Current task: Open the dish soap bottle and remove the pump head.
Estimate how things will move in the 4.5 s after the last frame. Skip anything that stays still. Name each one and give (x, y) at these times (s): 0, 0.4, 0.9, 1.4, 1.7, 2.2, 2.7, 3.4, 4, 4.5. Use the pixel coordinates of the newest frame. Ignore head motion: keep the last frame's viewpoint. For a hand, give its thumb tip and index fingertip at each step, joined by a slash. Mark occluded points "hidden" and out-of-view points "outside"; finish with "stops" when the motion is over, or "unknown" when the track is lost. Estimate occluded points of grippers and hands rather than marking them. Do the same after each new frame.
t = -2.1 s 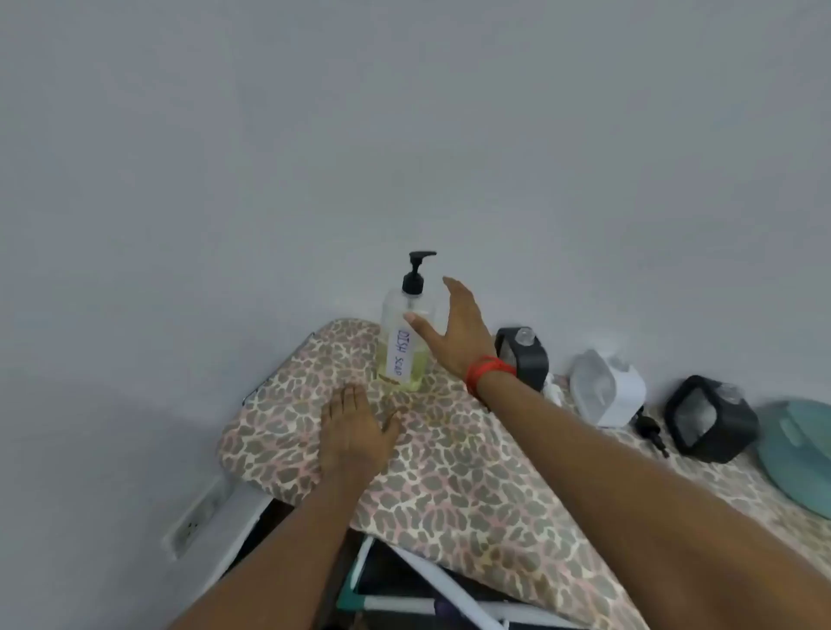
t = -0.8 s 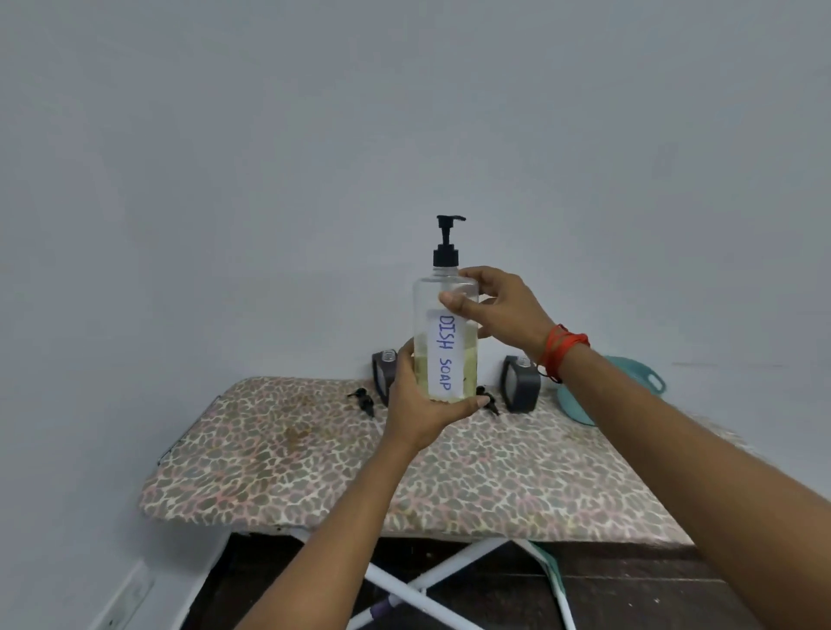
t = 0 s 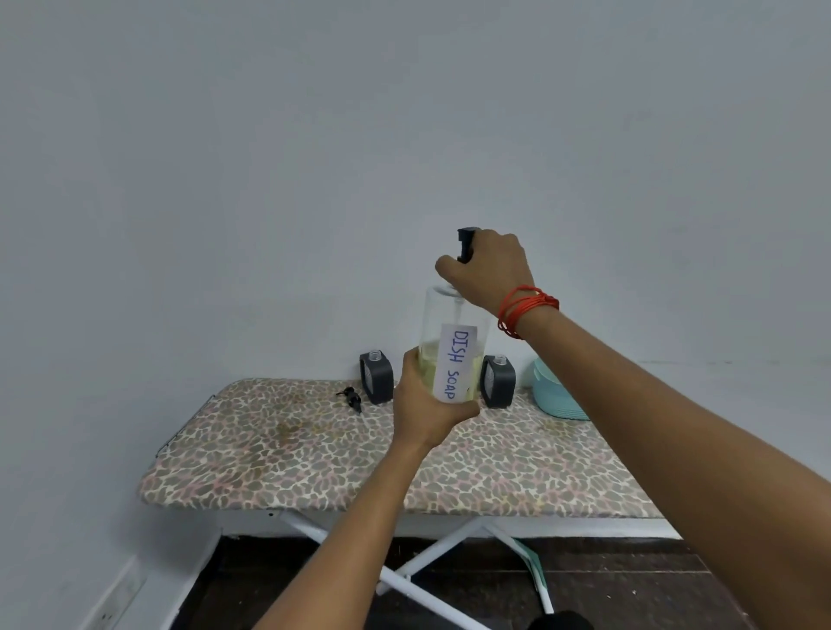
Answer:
clear dish soap bottle: (452, 347) (446, 353) (432, 356) (429, 353) (429, 355) (426, 364) (426, 373) (424, 379) (452, 396) (532, 396)
black pump head with long tube: (466, 249) (455, 264) (437, 267) (435, 264) (438, 265) (431, 271) (439, 208) (447, 188) (504, 185) (575, 347)
left hand: (480, 406)/(435, 355) (465, 424)/(435, 371) (459, 424)/(422, 373) (455, 418)/(413, 368) (456, 418)/(414, 367) (455, 425)/(407, 378) (454, 436)/(411, 384) (452, 440)/(408, 386) (485, 451)/(441, 416) (557, 451)/(519, 415)
right hand: (450, 260)/(476, 266) (450, 275)/(454, 250) (432, 287)/(429, 260) (420, 276)/(434, 251) (420, 280)/(454, 255) (418, 279)/(431, 282) (431, 207)/(435, 211) (439, 191)/(446, 190) (493, 188)/(498, 186) (561, 360)/(580, 351)

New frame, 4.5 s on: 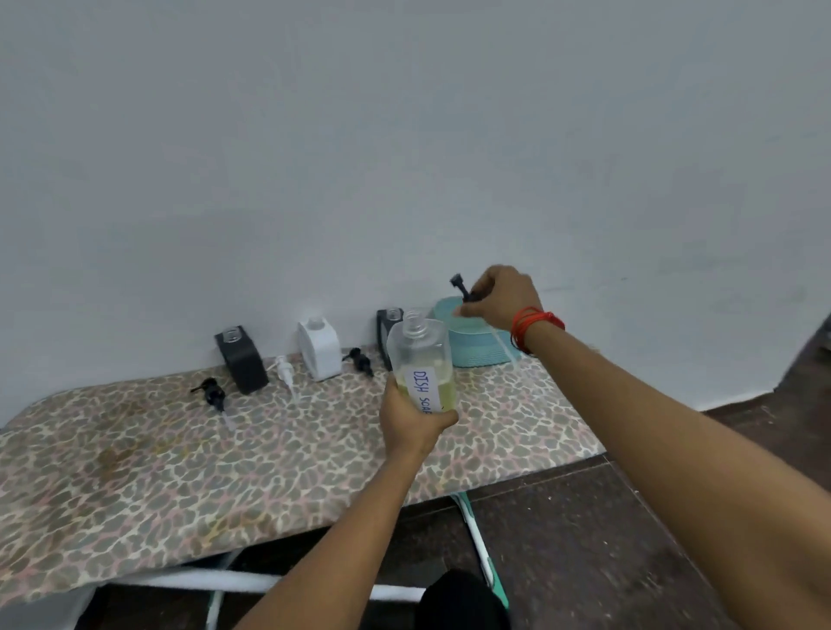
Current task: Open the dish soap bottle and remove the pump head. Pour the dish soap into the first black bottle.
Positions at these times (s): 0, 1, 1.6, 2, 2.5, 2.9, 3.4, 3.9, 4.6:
clear dish soap bottle: (422, 365) (452, 377) (448, 366) (448, 366) (448, 366) (448, 366) (448, 366) (446, 377) (404, 365)
black pump head with long tube: (467, 296) (487, 381) (487, 381) (487, 381) (487, 381) (487, 381) (487, 381) hidden hidden
black square dispenser bottle: (241, 360) (241, 360) (241, 360) (241, 360) (252, 367) (303, 410) (307, 405) (323, 411) (330, 413)
left hand: (460, 419)/(414, 384) (467, 440)/(427, 388) (278, 424)/(249, 391) (258, 435)/(227, 411) (249, 445)/(222, 423) (281, 459)/(221, 422) (340, 429)/(278, 396) (351, 434)/(294, 398) (347, 443)/(296, 395)
right hand: (455, 313)/(476, 299) (503, 323)/(509, 336) (326, 312)/(338, 315) (233, 348)/(270, 328) (247, 361)/(260, 365) (298, 413)/(306, 396) (390, 357)/(401, 357) (425, 367)/(450, 339) (381, 378)/(398, 331)

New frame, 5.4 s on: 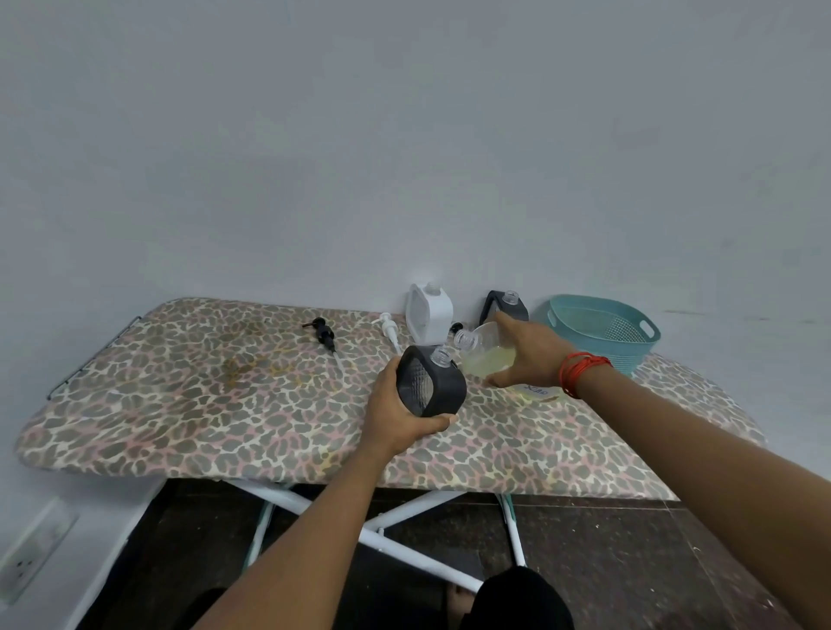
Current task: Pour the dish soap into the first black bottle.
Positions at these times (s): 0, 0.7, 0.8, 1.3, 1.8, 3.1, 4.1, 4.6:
right hand: (487, 381)/(490, 328) (483, 381)/(476, 324) stops

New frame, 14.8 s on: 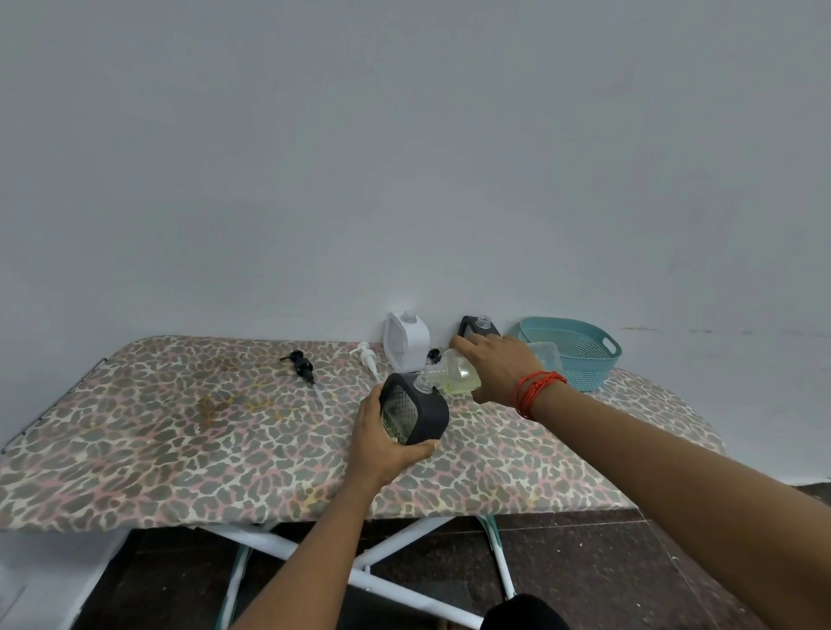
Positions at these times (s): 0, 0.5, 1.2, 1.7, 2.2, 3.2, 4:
clear dish soap bottle: (469, 370) (468, 371) (468, 371) (468, 371) (467, 371) (468, 371) (513, 372)
right hand: (472, 390)/(455, 342) (471, 392)/(455, 343) (472, 391)/(456, 343) (473, 391)/(456, 343) (472, 391)/(455, 342) (473, 390)/(456, 342) (484, 359)/(516, 335)

